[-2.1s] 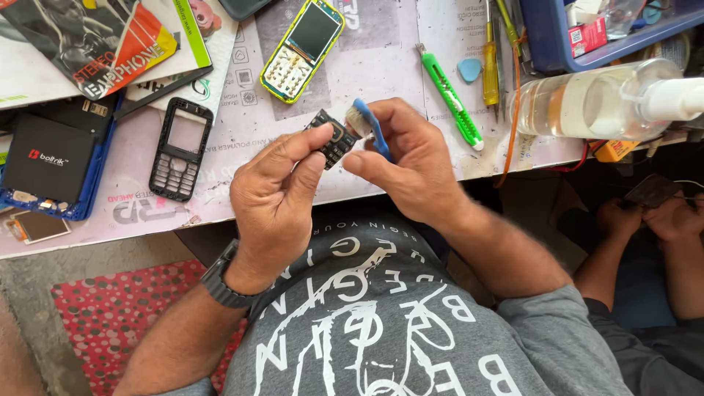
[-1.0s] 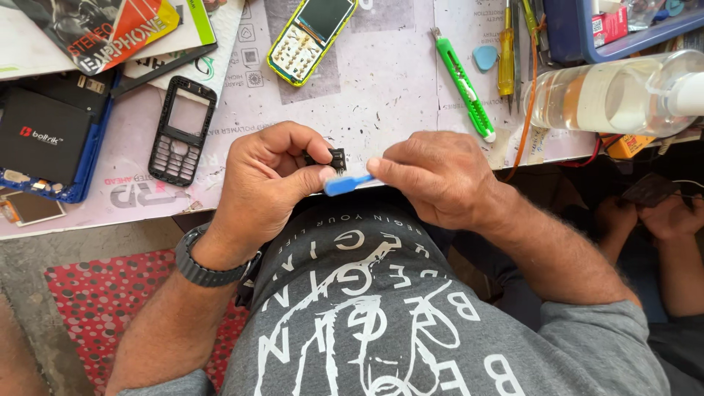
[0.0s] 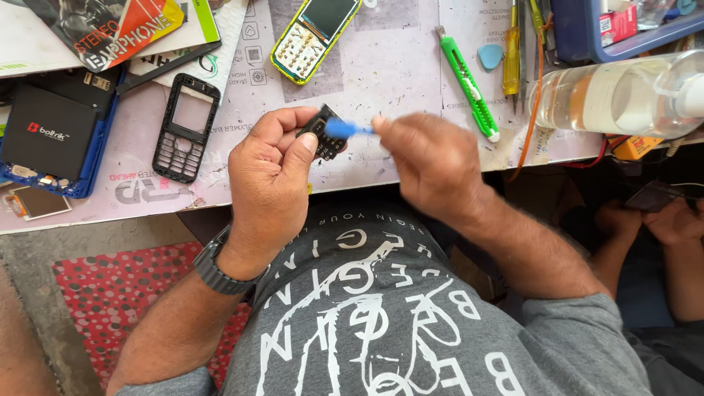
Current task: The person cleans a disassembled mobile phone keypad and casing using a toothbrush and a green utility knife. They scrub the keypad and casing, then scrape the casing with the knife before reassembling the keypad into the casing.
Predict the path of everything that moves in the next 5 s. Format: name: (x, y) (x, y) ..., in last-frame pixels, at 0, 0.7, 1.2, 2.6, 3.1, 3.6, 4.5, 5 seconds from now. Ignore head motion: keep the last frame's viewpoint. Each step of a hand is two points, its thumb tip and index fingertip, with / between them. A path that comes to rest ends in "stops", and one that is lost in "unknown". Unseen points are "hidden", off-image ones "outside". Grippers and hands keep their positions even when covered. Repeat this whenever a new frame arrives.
black phone keypad: (326, 132) (328, 149) (347, 163) (212, 149) (179, 174) (131, 178) (195, 160) (340, 146)
blue toothbrush: (370, 131) (398, 110) (386, 135) (422, 136) (363, 158) (345, 143) (339, 222) (441, 160)
left hand: (310, 136)/(315, 115) (315, 143)/(321, 124) (337, 160)/(344, 131) (213, 154)/(187, 131) (183, 175)/(159, 163) (141, 191)/(111, 171) (193, 165)/(150, 132) (345, 150)/(336, 122)
right hand: (385, 146)/(372, 130) (406, 127)/(392, 113) (367, 153)/(366, 122) (419, 151)/(412, 140) (355, 181)/(351, 156) (356, 165)/(351, 138) (343, 235)/(331, 210) (434, 176)/(437, 147)

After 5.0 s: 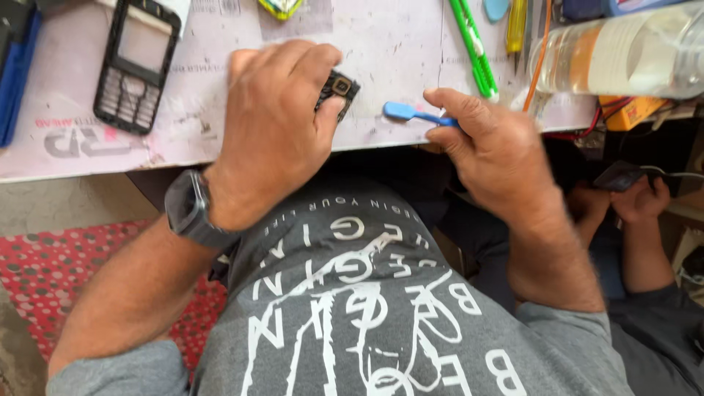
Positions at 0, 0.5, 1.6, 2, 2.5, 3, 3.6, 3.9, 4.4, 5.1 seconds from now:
blue toothbrush: (442, 120) (391, 107) (398, 106) (405, 111) (381, 78) (396, 100) (413, 118) (386, 110) (383, 89) (384, 88)
left hand: (341, 101)/(334, 63) (363, 124)/(328, 89) (361, 122)/(325, 114) (361, 118)/(326, 114) (363, 119)/(334, 95) (355, 111)/(336, 94) (360, 111)/(335, 89) (357, 112)/(331, 95) (360, 117)/(334, 103) (359, 115)/(328, 105)
right hand: (433, 138)/(440, 106) (416, 131)/(391, 102) (408, 112)/(369, 88) (405, 118)/(365, 84) (407, 100)/(378, 70) (396, 124)/(364, 85) (395, 120)/(363, 80) (402, 126)/(373, 93) (392, 117)/(369, 82) (418, 114)/(391, 84)

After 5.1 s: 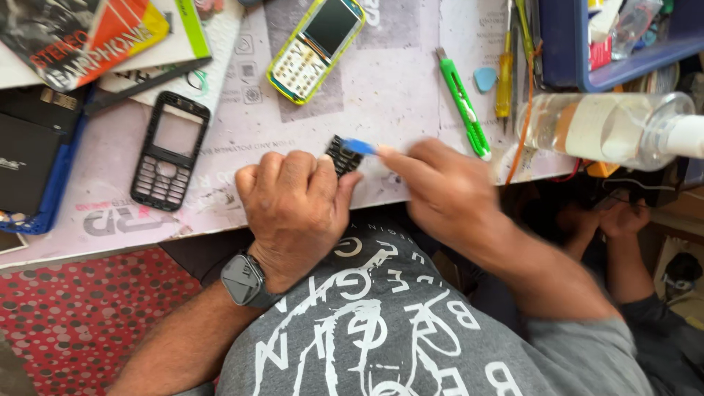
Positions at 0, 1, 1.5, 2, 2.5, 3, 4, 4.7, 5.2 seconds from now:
blue toothbrush: (380, 152) (375, 122) (372, 156) (385, 145) (405, 133) (380, 138) (374, 135) (385, 155) (379, 153)
left hand: (358, 178)/(329, 172) (354, 172)/(323, 174) (357, 171)/(326, 175) (355, 170)/(323, 177) (325, 179)/(341, 164) (352, 183)/(341, 162) stops
right hand: (413, 172)/(386, 150) (398, 153)/(374, 131) (389, 165)/(361, 142) (403, 162)/(382, 148) (416, 149)/(398, 129) (400, 159)/(377, 141) (398, 150)/(366, 132) (408, 168)/(383, 146) (399, 166)/(376, 145)

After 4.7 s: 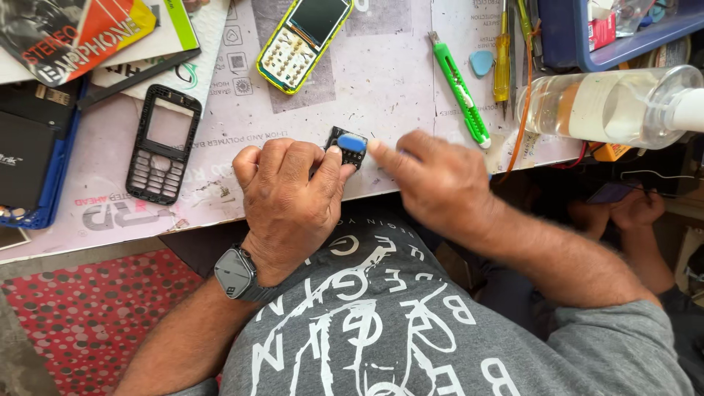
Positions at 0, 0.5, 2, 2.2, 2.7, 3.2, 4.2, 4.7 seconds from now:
blue toothbrush: (376, 147) (371, 146) (386, 138) (386, 132) (376, 151) (405, 152) (391, 139) (396, 171)
left hand: (347, 168)/(337, 152) (346, 172)/(336, 153) (335, 167)/(335, 150) (327, 163)/(335, 154) (329, 158)/(334, 153) (321, 157)/(328, 157) stops
right hand: (401, 160)/(374, 138) (391, 158)/(366, 137) (395, 158)/(377, 139) (400, 155)/(379, 134) (397, 159)/(378, 144) (402, 167)/(375, 152) (403, 153)/(381, 140) (398, 170)/(373, 161)

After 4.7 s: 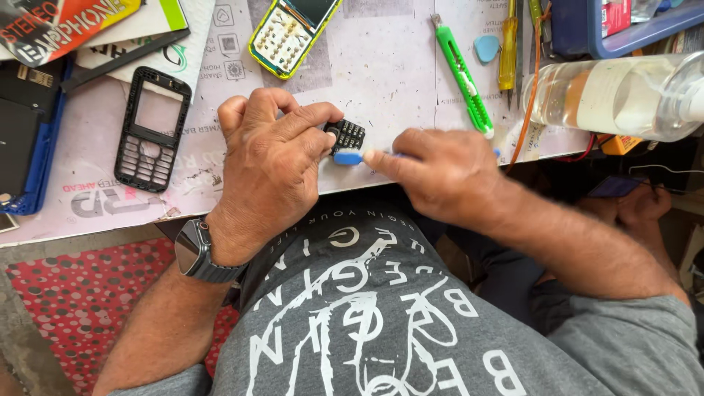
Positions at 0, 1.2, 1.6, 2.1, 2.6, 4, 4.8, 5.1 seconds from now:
blue toothbrush: (398, 157) (410, 145) (431, 151) (398, 136) (413, 106) (383, 135) (387, 139) (392, 118)
right hand: (401, 156)/(375, 147) (417, 163)/(389, 139) (416, 157)/(392, 140) (415, 148)/(393, 134) (417, 124)/(399, 106) (394, 147)/(373, 128) (389, 133)/(357, 110) (401, 139)/(385, 119)

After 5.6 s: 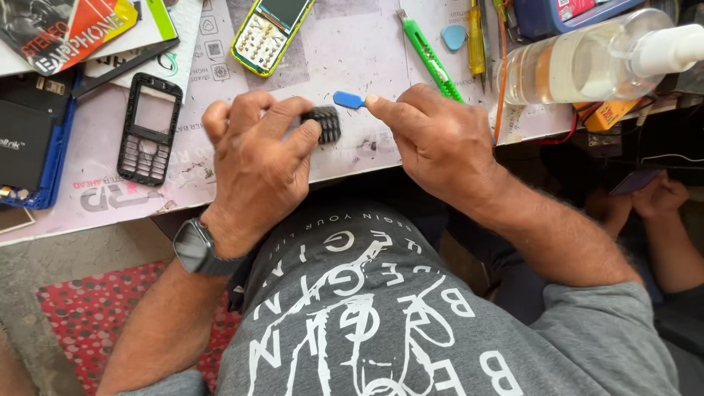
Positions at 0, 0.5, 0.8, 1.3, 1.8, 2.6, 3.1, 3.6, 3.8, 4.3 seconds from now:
black phone keypad: (322, 124) (317, 126) (317, 135) (320, 158) (261, 148) (324, 130) (295, 126) (320, 104) (285, 118) (274, 123)
blue toothbrush: (374, 106) (371, 144) (379, 107) (417, 75) stops
black phone front casing: (150, 130) (150, 130) (150, 130) (150, 130) (150, 130) (150, 130) (145, 125) (206, 104) (234, 97) (234, 99)
left hand: (305, 140)/(316, 129) (319, 142)/(314, 131) (316, 154)/(317, 137) (326, 194)/(314, 156) (249, 153)/(240, 146) (283, 145)/(261, 108) (168, 138)/(122, 122) (186, 88)/(216, 61) (190, 85)/(249, 49) (201, 93)/(246, 47)
right hand: (390, 118)/(374, 101) (372, 147)/(349, 129) (390, 125)/(373, 108) (394, 89)/(376, 75) (369, 118)/(340, 103) (321, 139)/(308, 95) (307, 135)/(294, 100) (330, 116)/(335, 86) (315, 130)/(299, 125) (298, 141)/(283, 141)

